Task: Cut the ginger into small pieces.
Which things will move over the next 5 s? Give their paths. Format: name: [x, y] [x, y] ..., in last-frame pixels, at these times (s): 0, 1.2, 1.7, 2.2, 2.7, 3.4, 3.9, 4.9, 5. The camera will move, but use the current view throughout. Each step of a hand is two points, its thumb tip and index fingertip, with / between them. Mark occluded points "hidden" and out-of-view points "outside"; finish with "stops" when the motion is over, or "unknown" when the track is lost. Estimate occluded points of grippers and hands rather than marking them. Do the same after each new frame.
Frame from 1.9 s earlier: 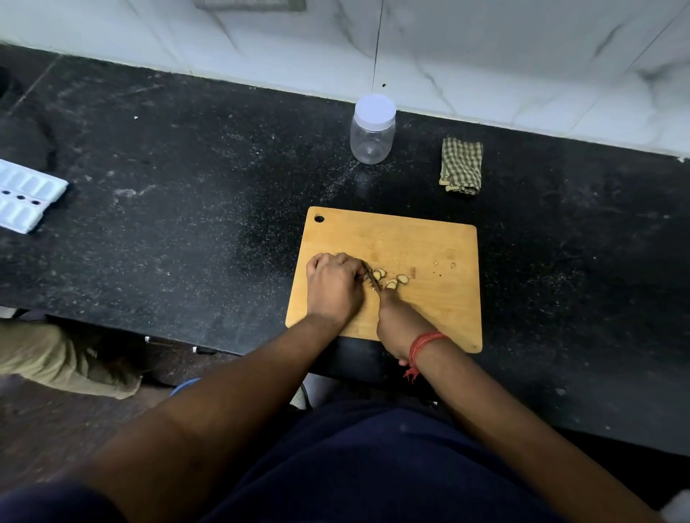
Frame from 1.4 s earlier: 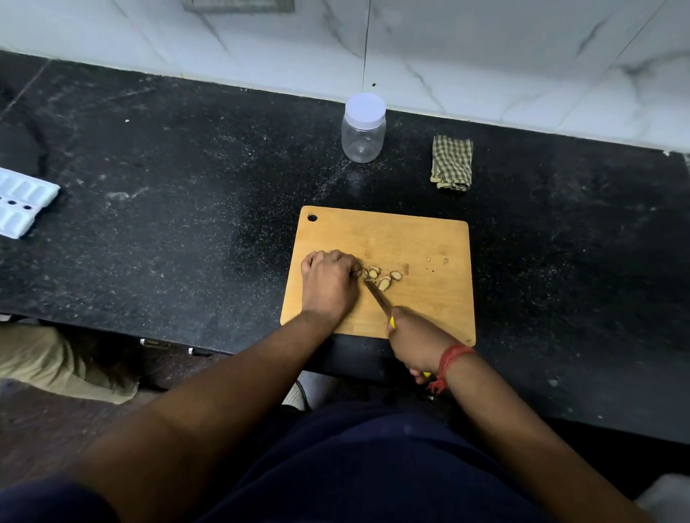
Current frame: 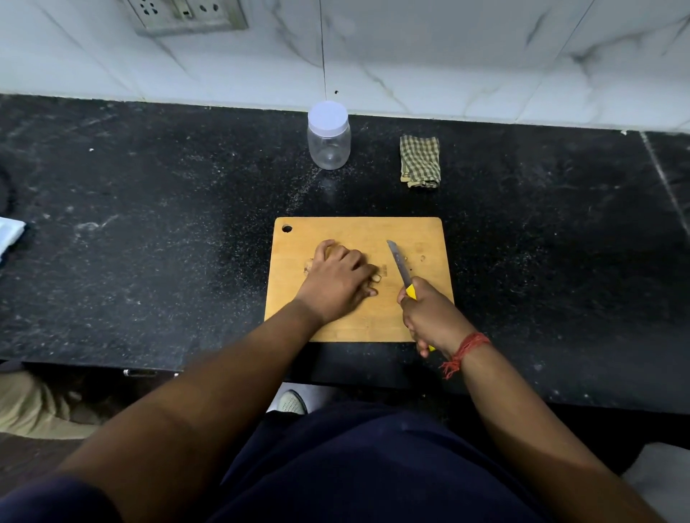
yellow-handled knife: [405, 277] [355, 313] [353, 315] [373, 306] [377, 298] [378, 311] [398, 297] [408, 310] [419, 306]
left hand: [374, 290]/[370, 269] [321, 265]/[321, 254] [337, 262]/[347, 252] [324, 261]/[329, 245] [320, 257]/[326, 243] [339, 264]/[346, 247] [344, 266]/[346, 253] [355, 270]/[352, 259] [355, 271]/[352, 258]
right hand: [402, 294]/[398, 300] [360, 328]/[363, 330] [356, 331]/[360, 331] [378, 319]/[376, 321] [380, 313]/[375, 318] [382, 330]/[386, 328] [400, 313]/[402, 312] [413, 327]/[415, 325] [422, 323]/[423, 319]

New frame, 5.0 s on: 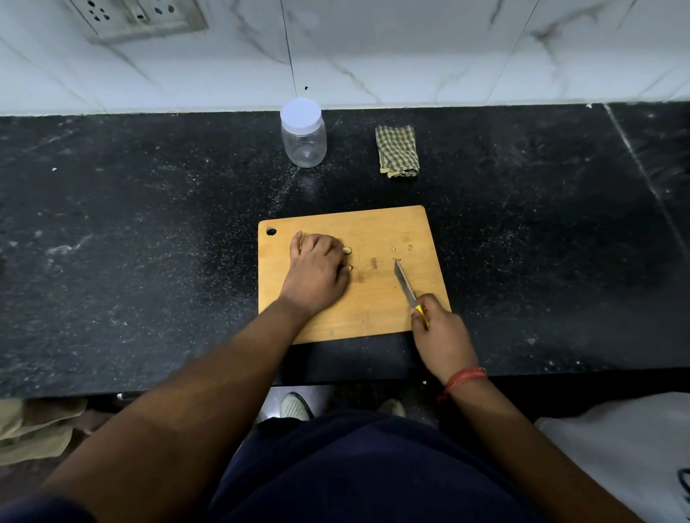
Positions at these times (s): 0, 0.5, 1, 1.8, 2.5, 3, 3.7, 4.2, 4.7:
yellow-handled knife: [411, 294] [404, 303] [403, 281] [382, 288] [392, 286] [395, 286] [378, 295] [364, 297] [357, 291]
left hand: [344, 267]/[340, 254] [345, 269]/[338, 257] [345, 273]/[345, 262] [354, 275]/[354, 267] [347, 248]/[353, 236] [353, 279]/[345, 269] [344, 294]/[337, 276] [345, 307]/[344, 286] [346, 308]/[344, 289]
right hand: [415, 311]/[416, 307] [410, 318]/[411, 310] [409, 300]/[411, 291] [387, 303]/[390, 304] [395, 302]/[395, 302] [399, 301]/[400, 303] [382, 313]/[386, 310] [373, 321]/[370, 298] [375, 327]/[366, 306]

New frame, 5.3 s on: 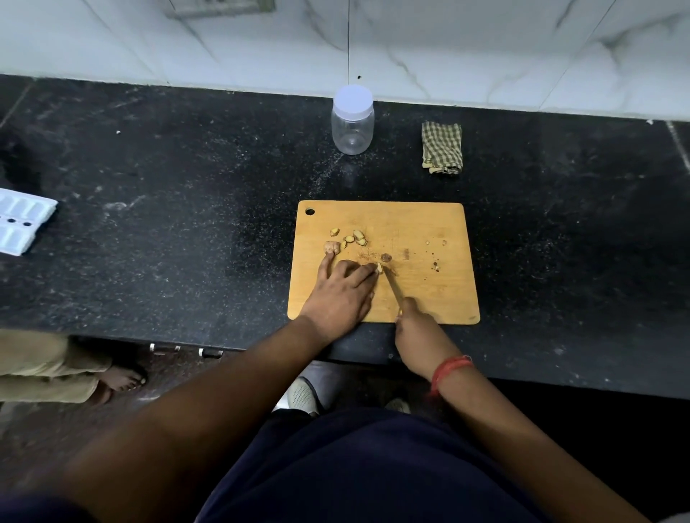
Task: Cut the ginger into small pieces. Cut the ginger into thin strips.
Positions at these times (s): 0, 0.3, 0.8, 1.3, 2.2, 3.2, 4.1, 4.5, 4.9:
yellow-handled knife: [396, 292] [389, 284] [391, 296] [431, 300] [450, 304] [466, 268] [434, 264] [462, 274] [479, 277]
ginger slice: [378, 269] [378, 269] [380, 270] [402, 272] [422, 275] stops
left hand: [371, 294]/[373, 272] [370, 295]/[373, 271] [370, 297]/[373, 270] [393, 305]/[399, 278] [379, 260]/[379, 253] [385, 263]/[383, 253] [421, 234]/[422, 242] [439, 239]/[432, 247] [421, 251]/[431, 234]
right hand: [403, 322]/[400, 306] [398, 316]/[394, 301] [402, 335]/[397, 318] [430, 316]/[425, 315] [451, 309]/[443, 327] [473, 284]/[475, 288] [442, 276]/[442, 280] [470, 289]/[470, 293] [489, 292]/[487, 298]

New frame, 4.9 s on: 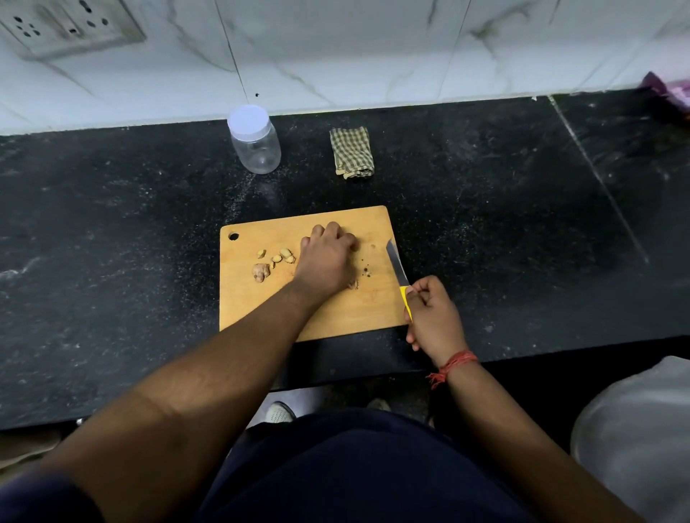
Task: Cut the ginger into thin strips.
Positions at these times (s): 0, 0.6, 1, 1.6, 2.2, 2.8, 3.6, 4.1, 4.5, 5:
yellow-handled knife: [400, 276] [368, 282] [351, 282] [343, 282] [341, 285] [329, 294] [324, 287] [338, 306] [342, 300] [336, 299]
ginger slice: hidden hidden hidden [310, 276] [310, 277] [310, 279] [311, 279] [315, 282] stops
left hand: [346, 259]/[353, 240] [308, 278]/[303, 269] [311, 277]/[305, 267] [307, 282]/[299, 271] [313, 291]/[312, 272] [313, 307]/[312, 279] [312, 307]/[313, 279] [314, 308]/[315, 281] [320, 312]/[318, 284] [321, 311]/[319, 285]
right hand: [411, 288]/[410, 295] [379, 290]/[379, 297] [363, 291]/[363, 296] [354, 294]/[357, 292] [350, 295]/[352, 298] [335, 316]/[339, 294] [343, 324]/[340, 298] [354, 345]/[350, 323] [351, 326]/[350, 314] [347, 325]/[346, 312]

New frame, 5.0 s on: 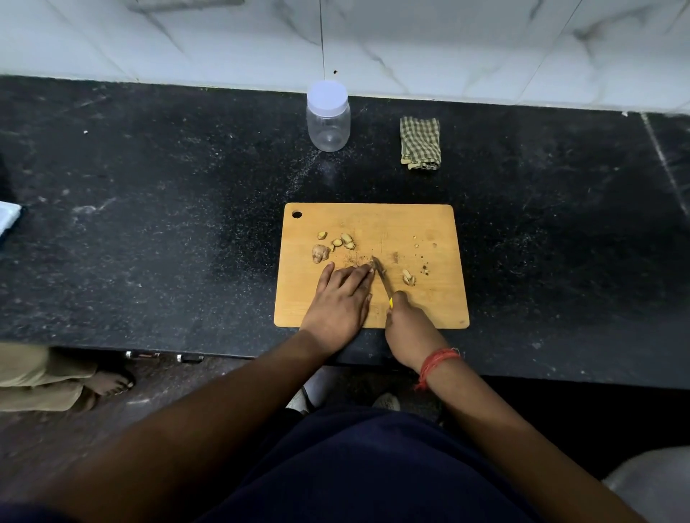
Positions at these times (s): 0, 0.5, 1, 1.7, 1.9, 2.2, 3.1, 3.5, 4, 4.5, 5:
yellow-handled knife: [386, 286] [381, 278] [384, 286] [398, 287] [410, 283] [427, 274] [423, 248] stops
ginger slice: [373, 269] [375, 270] [375, 270] [380, 277] [382, 276] [403, 279] stops
ginger slice: [346, 238] [346, 238] [346, 238] [346, 238] [346, 238] [346, 238] [350, 245] [374, 262] [378, 266] stops
ginger slice: hidden hidden hidden hidden hidden [349, 246] [349, 246] [349, 246] [349, 246] [348, 247] [362, 253]
left hand: [367, 295]/[368, 269] [366, 295]/[368, 269] [365, 295]/[367, 268] [366, 296]/[368, 268] [369, 298]/[374, 271] [380, 301]/[395, 275] [351, 246]/[349, 232] [373, 271]/[382, 247] [341, 249]/[338, 234] [344, 244]/[345, 242] [377, 261]/[376, 253]
right hand: [393, 313]/[393, 300] [395, 316]/[392, 292] [395, 315]/[389, 302] [403, 314]/[401, 305] [408, 303]/[406, 300] [423, 293]/[421, 300] [418, 268]/[416, 274] stops

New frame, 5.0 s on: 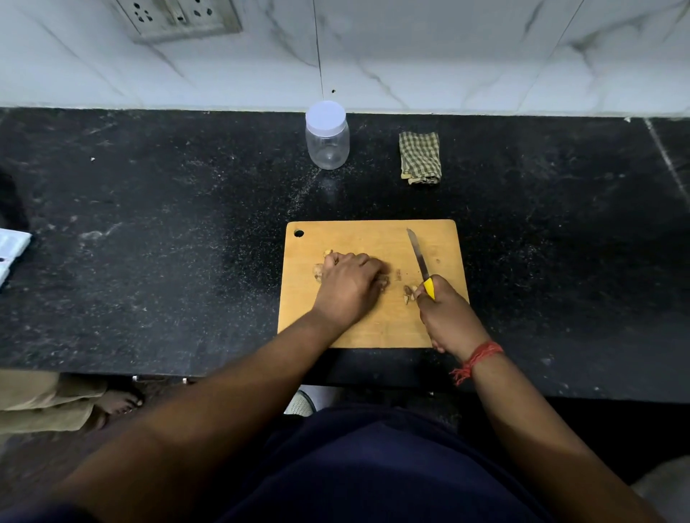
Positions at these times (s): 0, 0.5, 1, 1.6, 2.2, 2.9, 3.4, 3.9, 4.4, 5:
yellow-handled knife: [423, 267] [426, 269] [426, 267] [423, 269] [424, 273] [425, 277] [423, 280] [398, 295] [393, 297] [388, 290]
ginger slice: [364, 271] [379, 276] [374, 267] [374, 280] [381, 286] stops
left hand: [380, 280]/[379, 271] [377, 269]/[388, 268] [362, 265]/[376, 265] [366, 285]/[371, 266] [381, 285]/[385, 278] [385, 285]/[382, 278] [373, 289]/[371, 272] [377, 312]/[382, 285] [374, 313]/[380, 288] [374, 316]/[378, 291]
right hand: [417, 286]/[416, 294] [419, 287]/[419, 296] [421, 286]/[421, 295] [418, 288]/[418, 296] [418, 291]/[415, 296] [419, 295]/[417, 297] [418, 298]/[414, 299] [399, 319]/[398, 312] [394, 322]/[393, 317] [394, 327]/[393, 298]

